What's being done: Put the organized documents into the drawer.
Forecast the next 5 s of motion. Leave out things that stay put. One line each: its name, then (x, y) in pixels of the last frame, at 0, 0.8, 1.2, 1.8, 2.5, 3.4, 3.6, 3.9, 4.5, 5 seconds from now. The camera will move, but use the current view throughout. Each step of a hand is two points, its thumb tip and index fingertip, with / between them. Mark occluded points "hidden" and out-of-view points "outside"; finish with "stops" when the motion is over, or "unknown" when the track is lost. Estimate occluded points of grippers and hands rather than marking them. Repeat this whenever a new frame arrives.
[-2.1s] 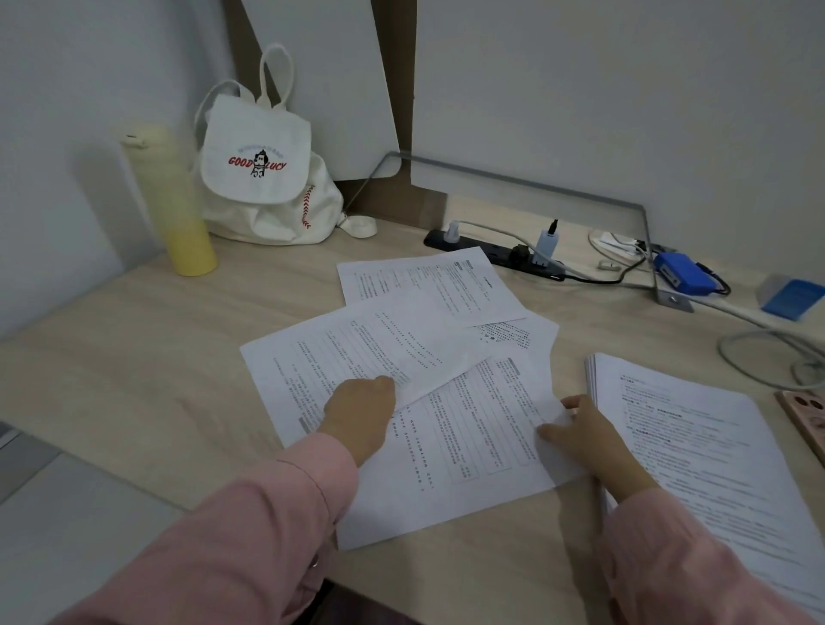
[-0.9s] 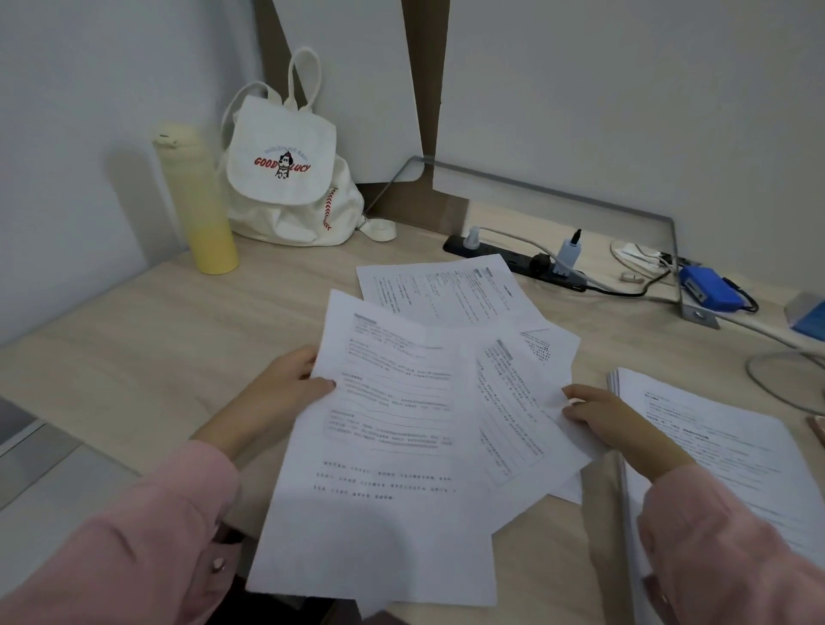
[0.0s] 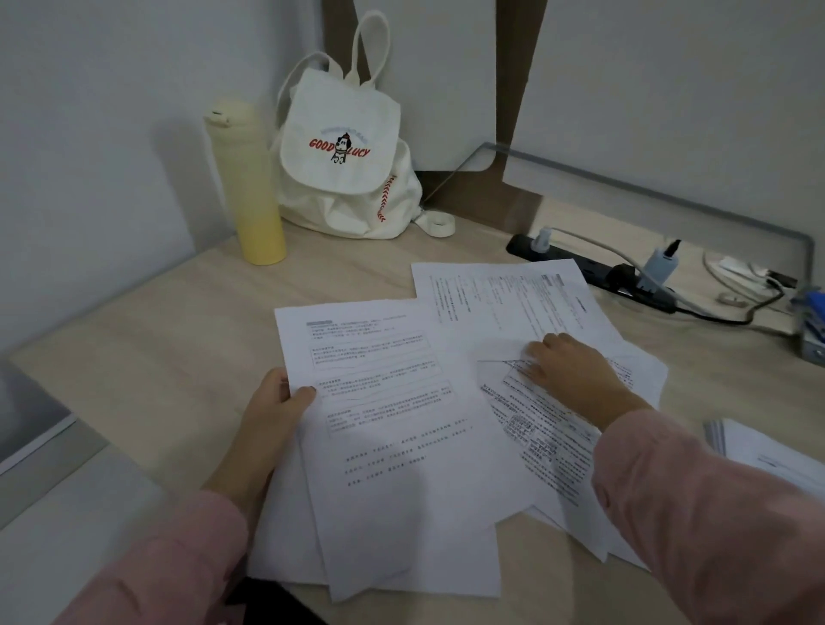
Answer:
printed sheet with sparse text: (393, 432) (399, 441) (388, 468) hidden hidden hidden hidden hidden hidden hidden
printed math sheet: (503, 305) (525, 303) (505, 307) (394, 458) (377, 422) (374, 430) (377, 435) (364, 433) (346, 435) (412, 538)
printed sheets with tables: (554, 438) (554, 438) (554, 438) (554, 438) (542, 435) (554, 423) (549, 434) (548, 439) (609, 246) (481, 345)
left hand: (311, 386)/(316, 380) (304, 390)/(308, 364) (300, 398)/(323, 378) (331, 402)/(335, 375) (297, 379)/(301, 392) (295, 380)/(304, 375) (295, 381)/(305, 374) (278, 382)/(290, 373) (275, 396)/(239, 336) (276, 369)/(325, 387)
right hand: (524, 359)/(530, 344) (586, 311)/(575, 310) (561, 357)/(548, 366) (477, 405)/(450, 386) (493, 388)/(493, 345) (587, 382)/(602, 384) (559, 409)/(620, 380) (582, 421)/(599, 421) (673, 251)/(671, 238) (534, 343)/(535, 329)

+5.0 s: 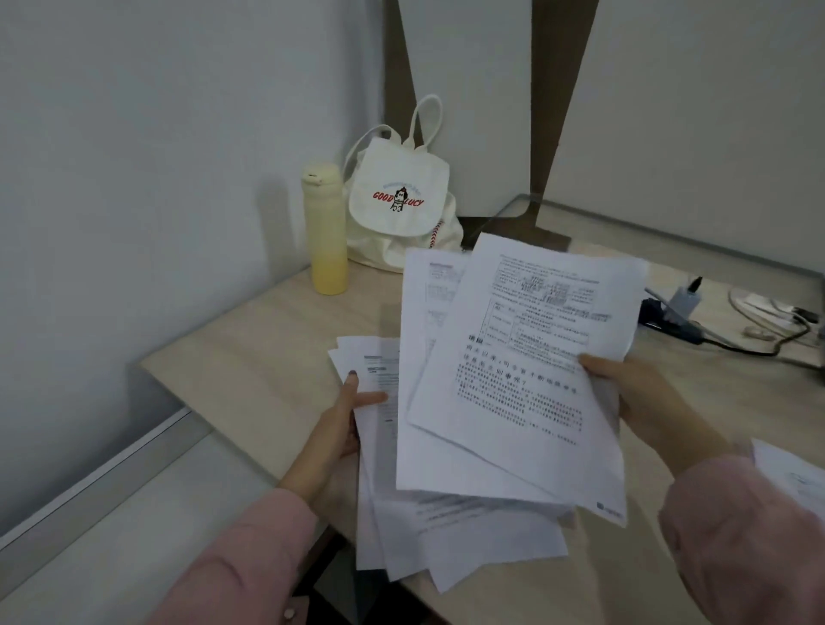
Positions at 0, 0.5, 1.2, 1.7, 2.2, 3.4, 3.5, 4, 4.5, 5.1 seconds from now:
printed sheets with tables: (526, 361) (500, 437) (470, 444) (572, 343) (584, 355) outside outside outside (694, 556) (690, 426)
thick stack of documents: (793, 479) (793, 479) (793, 479) (793, 479) (793, 479) hidden hidden outside (760, 581) (783, 444)
left hand: (359, 374)/(393, 393) (382, 416)/(375, 420) (407, 417)/(408, 383) (482, 345)/(477, 305) (495, 331)/(501, 291) (792, 551)/(792, 514) (820, 584)/outside (821, 599)/(781, 523) (600, 490)/(610, 473) (623, 401)/(604, 365)
right hand: (573, 358)/(572, 349) (550, 413)/(545, 406) (535, 424)/(535, 413) (643, 370)/(636, 337) (679, 355)/(673, 327) outside outside outside (762, 566)/(740, 526) (757, 444)/(748, 398)

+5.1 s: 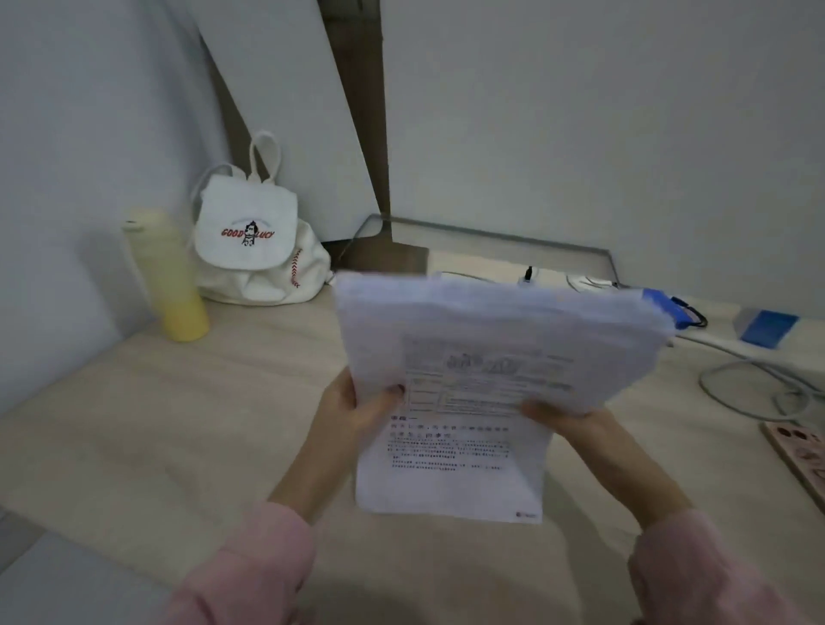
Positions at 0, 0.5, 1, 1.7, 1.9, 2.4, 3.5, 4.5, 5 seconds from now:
printed sheets with tables: (464, 399) (471, 398) (466, 349) (462, 419) (458, 441) (460, 467) (407, 399) (210, 497) outside
thick stack of documents: (464, 399) (471, 399) (467, 349) (461, 420) (457, 443) (458, 445) (404, 402) (181, 511) outside
left hand: (407, 390)/(405, 361) (521, 299)/(507, 213) (457, 244)/(448, 209) (354, 415)/(359, 386) (350, 431)/(358, 408) (344, 442)/(348, 436) (337, 375)/(330, 343) (111, 463)/(117, 452) outside
right hand: (523, 401)/(515, 365) (513, 401)/(506, 361) (564, 407)/(558, 387) (565, 402)/(561, 390) (544, 458)/(530, 428) (548, 464)/(533, 428) (507, 457)/(492, 420) (308, 468)/(284, 443) outside

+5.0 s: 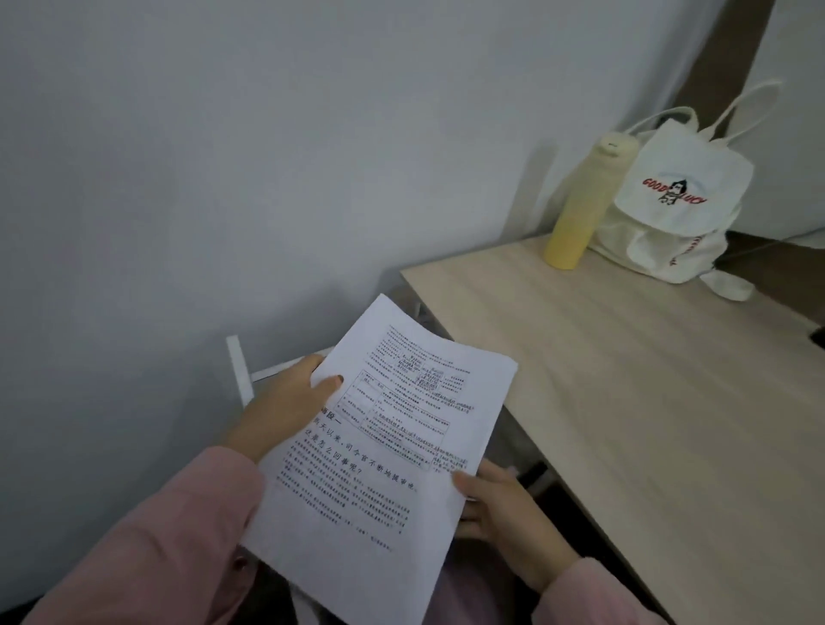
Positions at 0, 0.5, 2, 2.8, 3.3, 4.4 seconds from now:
printed sheets with tables: (380, 451) (370, 435) (377, 415) (378, 408) (376, 403) hidden
thick stack of documents: (380, 451) (370, 435) (377, 415) (378, 408) (376, 403) hidden
white desk drawer: (264, 384) (264, 384) (264, 384) (264, 384) (264, 384) (462, 422)
left hand: (340, 371)/(345, 362) (327, 363)/(329, 358) (369, 441)/(319, 377) (395, 506)/(384, 418) (395, 493)/(387, 415) (489, 357)/(455, 364)
right hand: (450, 475)/(427, 460) (407, 473)/(399, 455) (410, 416)/(452, 372) (404, 425)/(446, 376) (396, 396)/(399, 354) (577, 409)/(570, 377)

